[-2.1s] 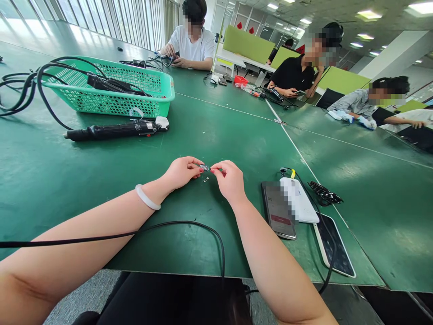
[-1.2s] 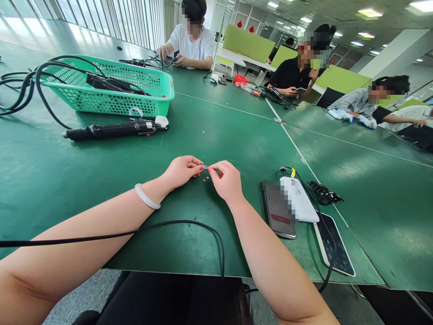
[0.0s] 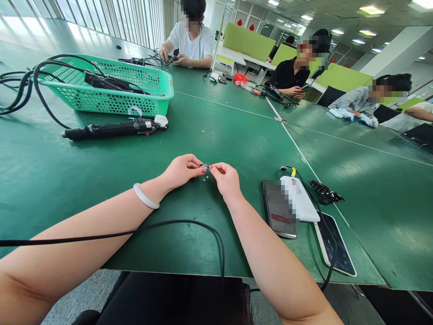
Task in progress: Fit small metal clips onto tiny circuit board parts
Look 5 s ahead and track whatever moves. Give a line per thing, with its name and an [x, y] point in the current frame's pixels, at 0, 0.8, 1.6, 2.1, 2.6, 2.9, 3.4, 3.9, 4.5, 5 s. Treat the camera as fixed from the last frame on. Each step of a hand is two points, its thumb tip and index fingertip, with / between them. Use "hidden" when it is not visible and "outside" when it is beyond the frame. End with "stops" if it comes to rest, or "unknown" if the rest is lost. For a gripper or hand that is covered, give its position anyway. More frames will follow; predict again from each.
small metal clip: [206, 178] [206, 178] [206, 178] [206, 178] [209, 177] [211, 175] [213, 172] [207, 171] hidden hidden
right hand: [210, 165]/[209, 169] [208, 168]/[209, 172] [206, 168]/[208, 169] [212, 171]/[211, 171] [214, 176]/[208, 177] [216, 176]/[214, 179] [220, 172]/[217, 176] [213, 169]/[209, 173] stops

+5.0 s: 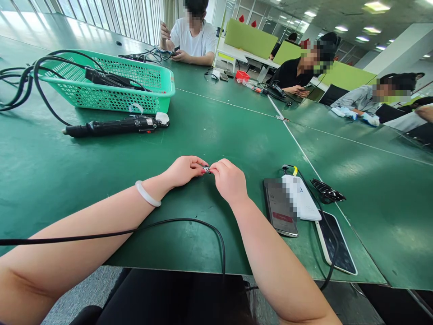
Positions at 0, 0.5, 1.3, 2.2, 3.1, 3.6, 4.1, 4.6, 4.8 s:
right hand: [214, 168]/[210, 172] [217, 167]/[213, 170] [213, 169]/[210, 171] [211, 170]/[208, 173] [214, 169]/[210, 173] [207, 198]/[209, 196] [218, 185]/[209, 187] [216, 182]/[210, 186] [214, 173]/[211, 175]

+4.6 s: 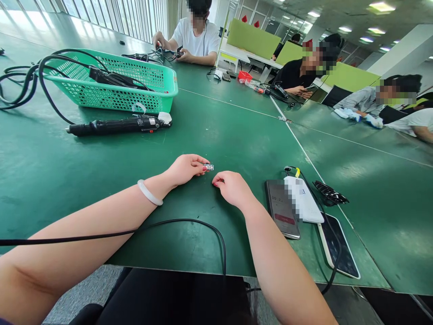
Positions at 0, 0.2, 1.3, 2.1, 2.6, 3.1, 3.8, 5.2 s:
right hand: [218, 182]/[212, 186] [217, 173]/[213, 175] [214, 167]/[212, 170] [214, 168]/[214, 169] [213, 168]/[210, 163] [212, 169]/[209, 165] stops

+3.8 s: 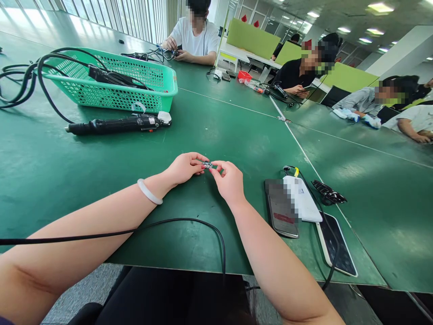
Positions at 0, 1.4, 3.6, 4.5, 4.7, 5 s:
left hand: [207, 167]/[208, 163] [208, 162]/[212, 162] [97, 165]/[105, 163] [196, 153]/[200, 147] [198, 156]/[204, 152] [198, 161]/[204, 155]
right hand: [212, 168]/[210, 164] [209, 169]/[209, 167] [218, 168]/[212, 170] [210, 173]/[207, 168] [203, 171]/[200, 166] [206, 169]/[202, 173]

